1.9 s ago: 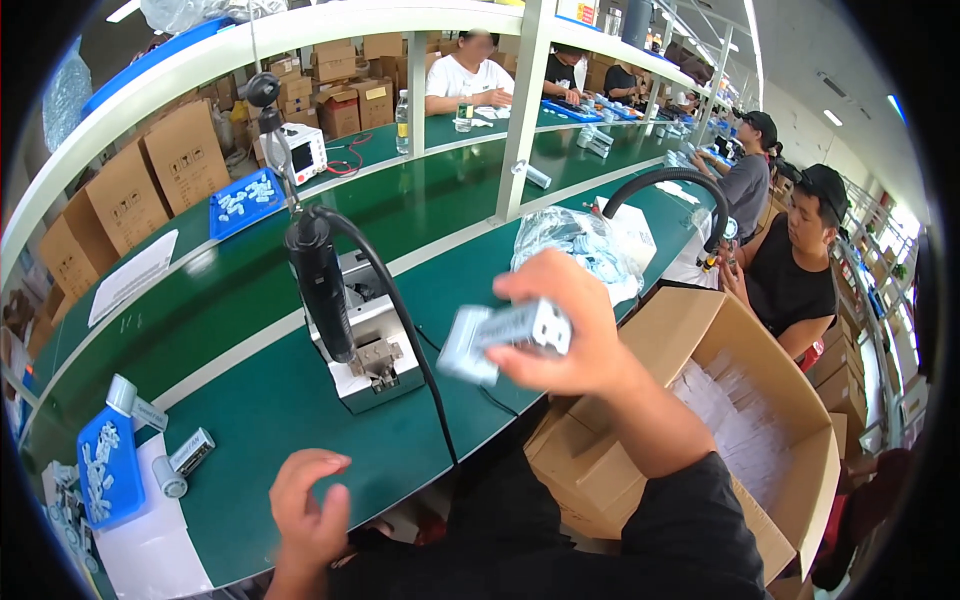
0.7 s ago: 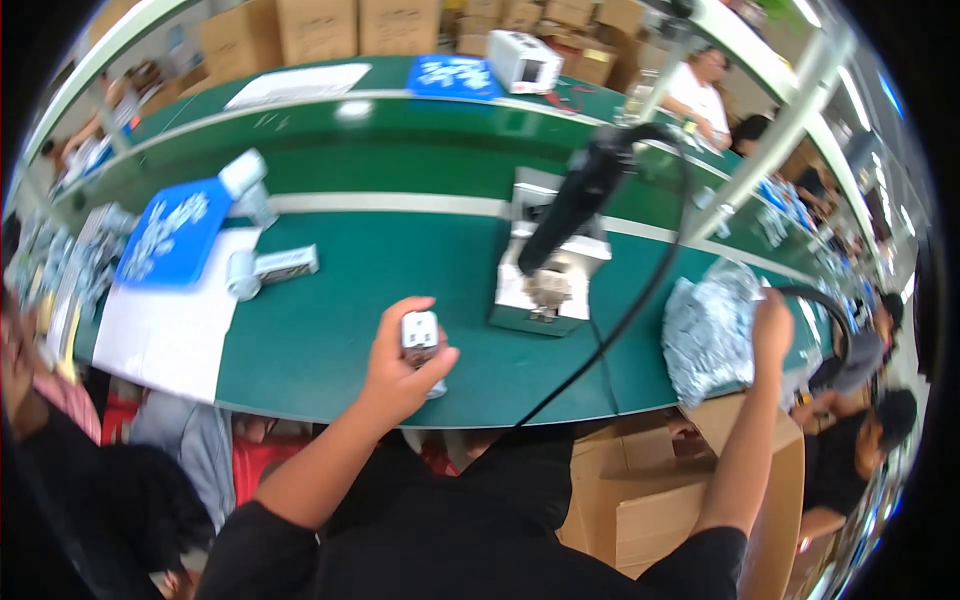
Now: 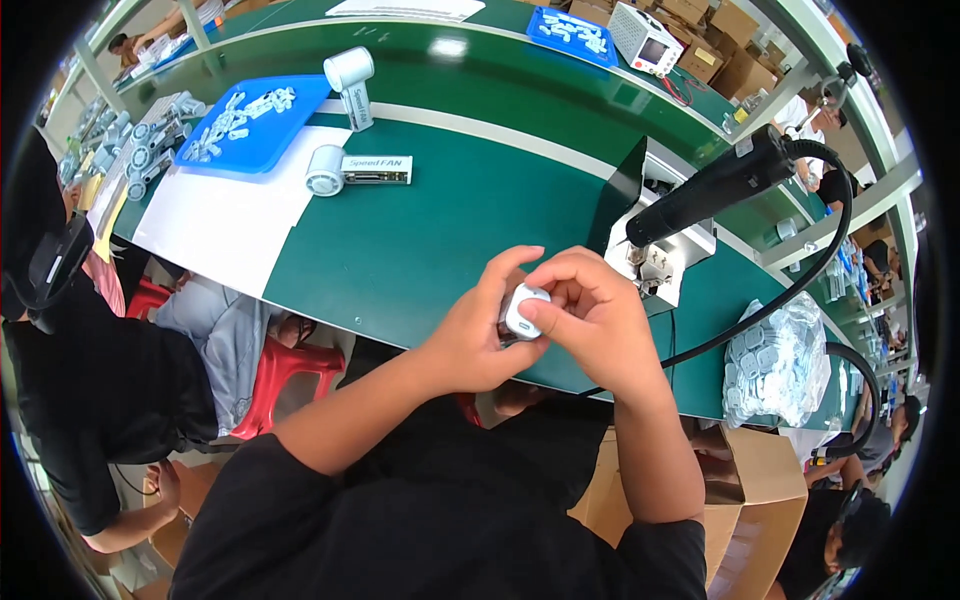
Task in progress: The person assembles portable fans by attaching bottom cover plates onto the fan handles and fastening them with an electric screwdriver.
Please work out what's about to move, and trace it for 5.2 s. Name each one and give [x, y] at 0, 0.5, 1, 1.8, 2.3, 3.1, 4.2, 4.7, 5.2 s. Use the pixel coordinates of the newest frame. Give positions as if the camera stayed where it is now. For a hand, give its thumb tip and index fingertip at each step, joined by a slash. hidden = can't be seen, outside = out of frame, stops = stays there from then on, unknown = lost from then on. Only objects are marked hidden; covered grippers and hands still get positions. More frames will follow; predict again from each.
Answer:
light blue handheld fan: [513, 319] [534, 315] [575, 316] [595, 328] [596, 330] [585, 323] [597, 330] [582, 324] [459, 234]
small bottom cover plate: [526, 310] [545, 308] [583, 310] [604, 325] [606, 327] [594, 320] [606, 327] [591, 320] [463, 219]
black electric screwdriver: [714, 186] [704, 181] [751, 240] [808, 277] [810, 289] [743, 242] [799, 267] [782, 273] [714, 222]
left hand: [538, 344]/[536, 251] [549, 332]/[561, 285] [593, 340]/[596, 284] [608, 353]/[617, 300] [609, 353]/[621, 301] [604, 347]/[604, 294] [611, 358]/[619, 302] [600, 353]/[602, 293] [484, 242]/[471, 196]
right hand: [525, 308]/[533, 289] [705, 177]/[729, 158] [739, 210]/[736, 199] [827, 269]/[796, 207] [812, 292]/[788, 234] [719, 220]/[715, 213] [826, 270]/[797, 216] [789, 254]/[765, 213] [664, 231]/[697, 205]

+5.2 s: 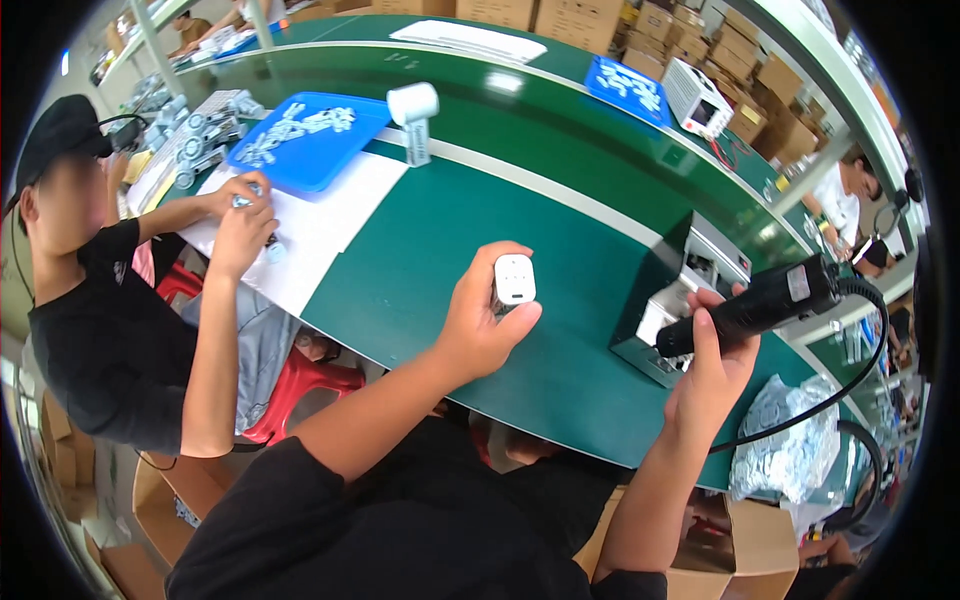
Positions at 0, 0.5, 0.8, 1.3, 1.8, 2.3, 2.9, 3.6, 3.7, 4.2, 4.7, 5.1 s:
light blue handheld fan: [509, 292] [449, 224] [454, 240] [387, 230] [373, 228] [395, 235] [426, 245] [461, 260] [455, 249] [489, 266] [543, 281] [572, 281]
small bottom cover plate: [514, 279] [451, 212] [457, 230] [376, 217] hidden hidden [368, 240] hidden hidden hidden hidden hidden
black electric screwdriver: [749, 309] [739, 292] stops
narrow light blue plastic piece: hidden hidden hidden hidden [316, 147] [358, 167] [476, 232] [547, 287] [541, 293] [530, 325] hidden hidden
left hand: [531, 304]/[524, 256] [483, 221]/[462, 194] [489, 237]/[468, 202] [403, 214]/[413, 211] [391, 211]/[376, 209] [392, 209]/[380, 208] [393, 223]/[381, 221] [463, 301]/[450, 283] [477, 291]/[462, 280] [499, 317]/[472, 282] [525, 347]/[503, 286] [373, 458]/[380, 449]
right hand: [701, 313]/[736, 288] [538, 350]/[542, 331] [516, 277]/[518, 263] [312, 149]/[309, 152] [328, 156]/[327, 148] [308, 162]/[304, 160] [466, 234]/[490, 233] [533, 294]/[543, 267] [530, 293]/[537, 273] [525, 304]/[521, 301] [547, 274]/[527, 269] [572, 278]/[555, 270]

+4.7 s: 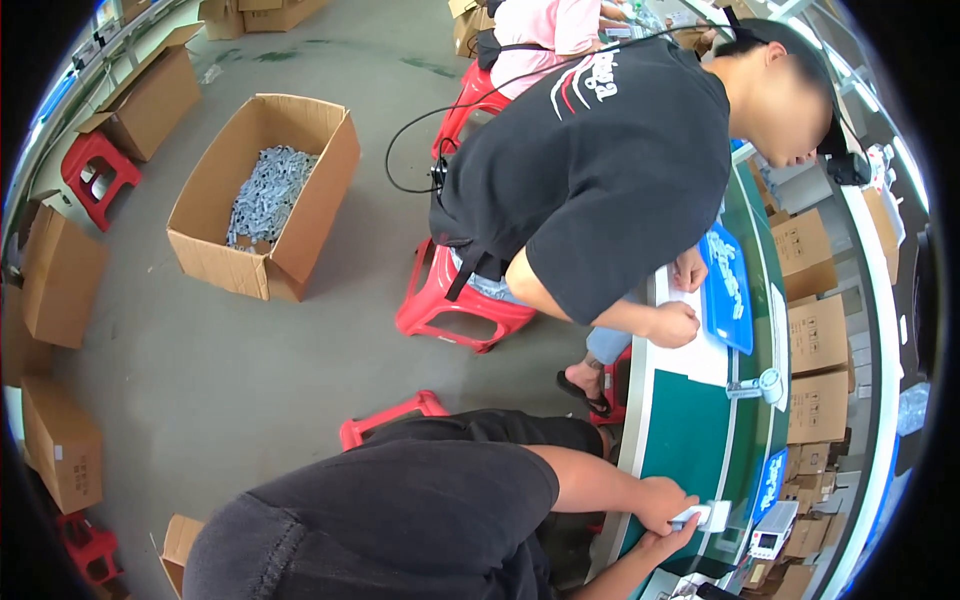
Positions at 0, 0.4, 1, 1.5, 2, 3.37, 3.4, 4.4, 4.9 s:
light blue handheld fan: [701, 516] [697, 528] [696, 520] [697, 521] [696, 518] [688, 521] [687, 526] [684, 512] [719, 477]
small black case: hidden hidden hidden hidden hidden [367, 245] [383, 270] [769, 451] [769, 451]
left hand: [666, 526]/[694, 497] [582, 475]/[586, 475] [423, 137]/[431, 139] [458, 148]/[466, 155] [467, 157]/[487, 153] [351, 244]/[353, 241] [352, 268]/[354, 266] [644, 522]/[688, 492] [698, 502]/[702, 488]
right hand: [702, 515]/[692, 499] [701, 528]/[696, 514] [698, 519]/[693, 512] [700, 519]/[694, 516] [699, 516]/[693, 512] [692, 527]/[694, 516] [691, 526]/[693, 515] [683, 509]/[684, 506] [695, 514]/[707, 520]

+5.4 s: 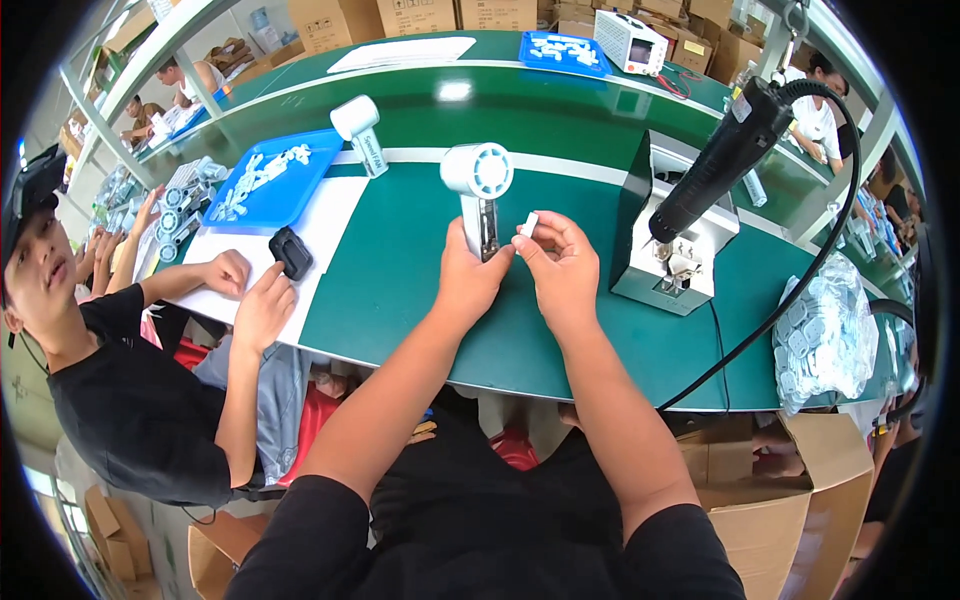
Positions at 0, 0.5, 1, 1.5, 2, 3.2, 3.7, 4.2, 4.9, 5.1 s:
light blue handheld fan: [478, 206] [494, 215] [506, 219] [510, 220] [513, 222] [531, 230] stops
narrow light blue plastic piece: [528, 226] [516, 232] [522, 233] [524, 236] [525, 239] [536, 248] stops
left hand: [508, 247]/[481, 227] [523, 256]/[488, 228] [527, 260]/[491, 226] [526, 258]/[493, 228] [526, 264]/[495, 232] [542, 272]/[524, 252] stops
right hand: [516, 240]/[531, 214] [507, 247]/[521, 220] [513, 245]/[524, 226] [526, 241]/[528, 232] [529, 243]/[531, 237] [536, 235]/[540, 202] [538, 234]/[548, 195] [529, 242]/[544, 195] [534, 237]/[553, 194] [530, 241]/[547, 199]

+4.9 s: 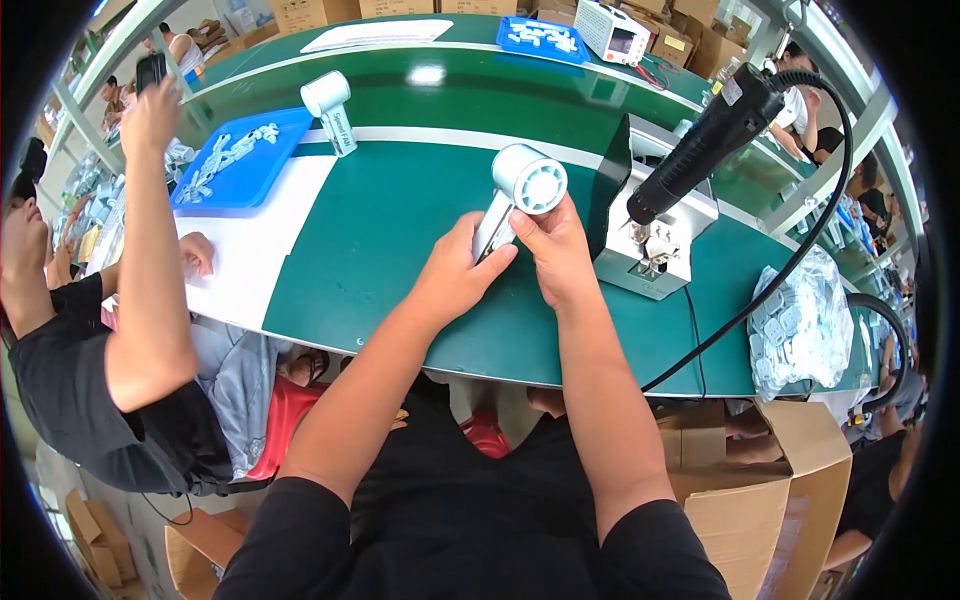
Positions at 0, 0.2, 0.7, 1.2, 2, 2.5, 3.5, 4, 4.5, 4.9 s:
light blue handheld fan: [510, 207] [506, 209] [507, 212] [505, 214] [489, 216] [490, 219] [492, 225] [512, 187] [551, 156] [553, 165]
narrow light blue plastic piece: [507, 225] [503, 228] [502, 232] [503, 228] [488, 221] [488, 222] [491, 229] [511, 200] [551, 170] [551, 178]
left hand: [509, 248]/[489, 222] [512, 253]/[494, 226] [504, 255]/[490, 225] [506, 246]/[502, 238] [490, 232]/[498, 233] [493, 233]/[505, 232] [497, 238]/[501, 232] [518, 218]/[521, 191] [553, 177]/[556, 140] [550, 184]/[545, 145]
right hand: [510, 214]/[529, 172] [505, 218]/[523, 177] [505, 224]/[525, 178] [506, 213]/[523, 176] [509, 210]/[524, 171] [510, 209]/[526, 175] [533, 193]/[518, 172] [569, 195]/[558, 174] [520, 216]/[559, 187] [523, 223]/[555, 189]

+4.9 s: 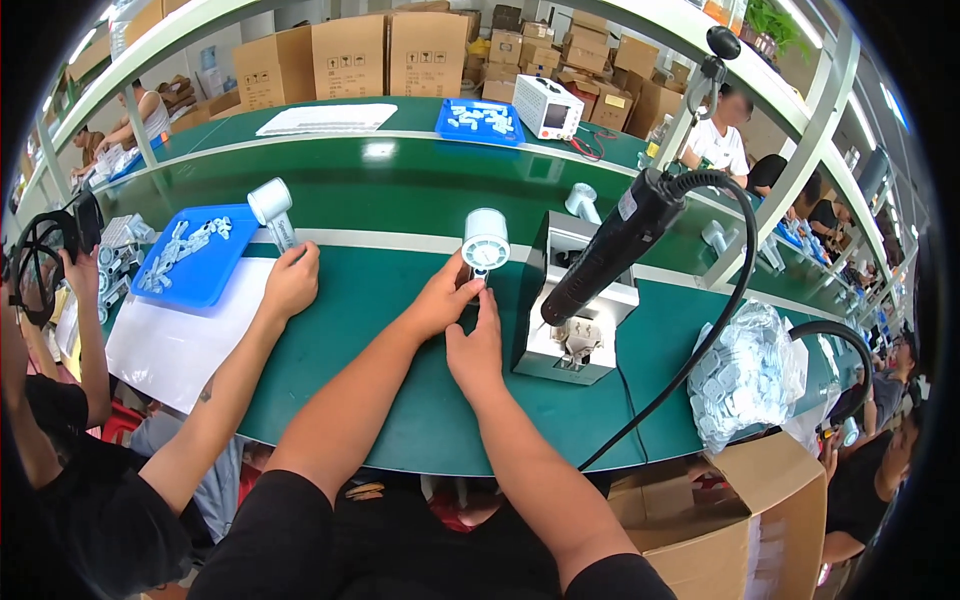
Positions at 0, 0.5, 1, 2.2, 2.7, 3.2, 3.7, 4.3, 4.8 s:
left hand: [480, 283]/[475, 244] [477, 286]/[472, 243] [470, 297]/[475, 259] [474, 299]/[469, 252] [480, 297]/[476, 250] [484, 286]/[482, 263] [490, 282]/[485, 258] [482, 295]/[472, 253] [483, 301]/[468, 252]
right hand: [455, 324]/[485, 288] [453, 324]/[483, 291] [452, 325]/[457, 302] unknown

